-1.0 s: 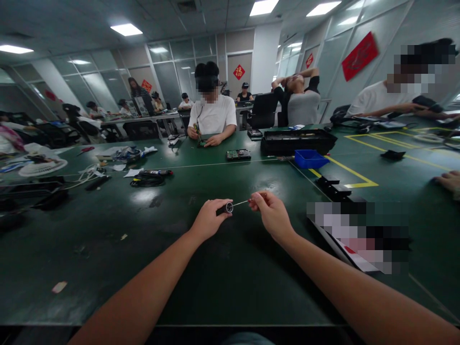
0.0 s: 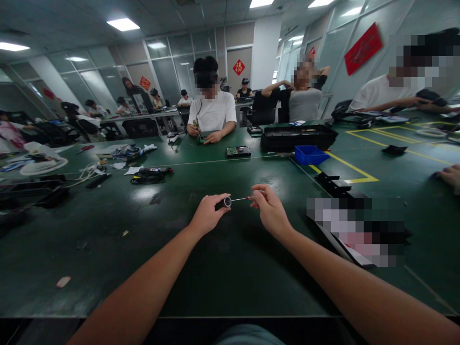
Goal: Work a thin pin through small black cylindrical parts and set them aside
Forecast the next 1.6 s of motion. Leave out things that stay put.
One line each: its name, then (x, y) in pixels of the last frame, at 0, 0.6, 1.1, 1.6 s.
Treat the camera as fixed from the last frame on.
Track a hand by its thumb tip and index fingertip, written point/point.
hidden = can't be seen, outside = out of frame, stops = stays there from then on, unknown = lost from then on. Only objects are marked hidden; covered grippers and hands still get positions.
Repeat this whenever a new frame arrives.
thin metal pin tool: (244, 198) (248, 198) (251, 189) (252, 188)
black cylindrical part with silver rim: (224, 202) (227, 205) (223, 201) (216, 197)
left hand: (229, 207)/(231, 196) (230, 209)/(234, 197) (228, 207)/(229, 195) (224, 190)/(224, 193)
right hand: (254, 190)/(251, 190) (261, 186)/(257, 192) (262, 186)/(262, 185) (264, 185)/(262, 185)

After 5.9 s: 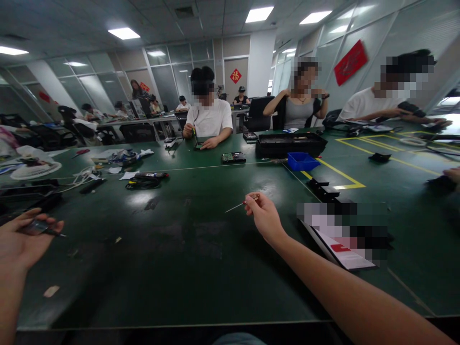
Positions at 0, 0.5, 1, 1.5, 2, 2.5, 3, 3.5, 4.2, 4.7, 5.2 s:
thin metal pin tool: (238, 205) (242, 202) (246, 198) (246, 199) (239, 202) (239, 201) (238, 202) (237, 203) (239, 205) (238, 201) (240, 201)
black cylindrical part with silver rim: hidden (166, 203) (214, 199) (216, 202) (219, 206) stops
right hand: (246, 196)/(245, 199) (250, 194)/(248, 197) (255, 193)/(254, 194) (255, 191)/(253, 196) (250, 195)/(248, 195) (247, 196)/(246, 197) (246, 197)/(246, 200) (243, 200)/(247, 207) (247, 198)/(241, 201) (251, 193)/(247, 196) (254, 192)/(251, 197)

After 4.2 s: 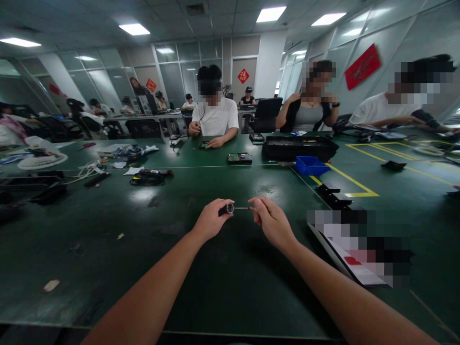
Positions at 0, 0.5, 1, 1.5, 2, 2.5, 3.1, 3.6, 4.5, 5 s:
right hand: (255, 201)/(248, 204) (260, 196)/(255, 199) (262, 195)/(258, 200) (255, 201)/(252, 203) (258, 197)/(254, 200) (253, 201)/(254, 206) (255, 202)/(249, 206) (259, 196)/(255, 201) (259, 196)/(255, 200) (254, 203)/(252, 207)

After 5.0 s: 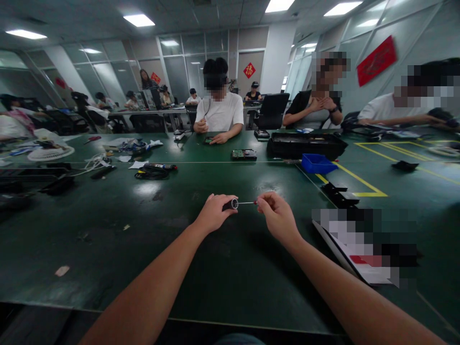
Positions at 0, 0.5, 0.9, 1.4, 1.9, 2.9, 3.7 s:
black cylindrical part with silver rim: (231, 204) (231, 205) (230, 204) (230, 205) (229, 206) (235, 209) (215, 194)
left hand: (237, 210)/(239, 200) (236, 211)/(238, 200) (236, 210)/(238, 200) (234, 211)/(237, 201) (234, 211)/(235, 203) (242, 213)/(236, 210) (215, 190)/(217, 199)
right hand: (258, 198)/(257, 202) (259, 198)/(253, 200) (260, 194)/(257, 198) (267, 191)/(264, 197) stops

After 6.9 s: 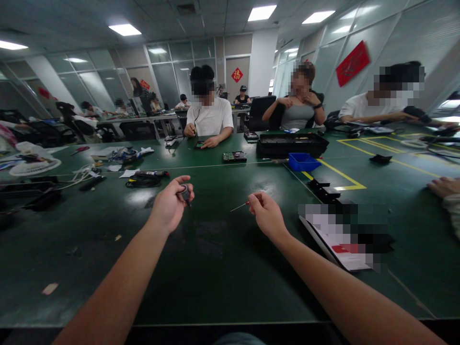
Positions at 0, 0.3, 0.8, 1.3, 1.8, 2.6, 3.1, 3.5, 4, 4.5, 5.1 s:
black cylindrical part with silver rim: (185, 195) (218, 207) stops
left hand: (185, 188)/(188, 179) (222, 211)/(227, 203) (222, 213)/(226, 203) (225, 213)/(228, 201) stops

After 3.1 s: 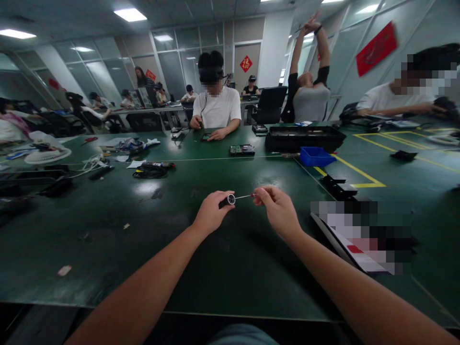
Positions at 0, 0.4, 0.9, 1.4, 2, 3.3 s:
left hand: (232, 206)/(236, 193) (232, 206)/(237, 194) (234, 207)/(237, 195) (235, 210)/(238, 197) (234, 208)/(237, 194) (228, 197)/(228, 187)
right hand: (258, 188)/(254, 193) (267, 184)/(262, 191) (261, 186)/(257, 192) (256, 188)/(256, 198) (259, 188)/(256, 190) (265, 186)/(261, 195)

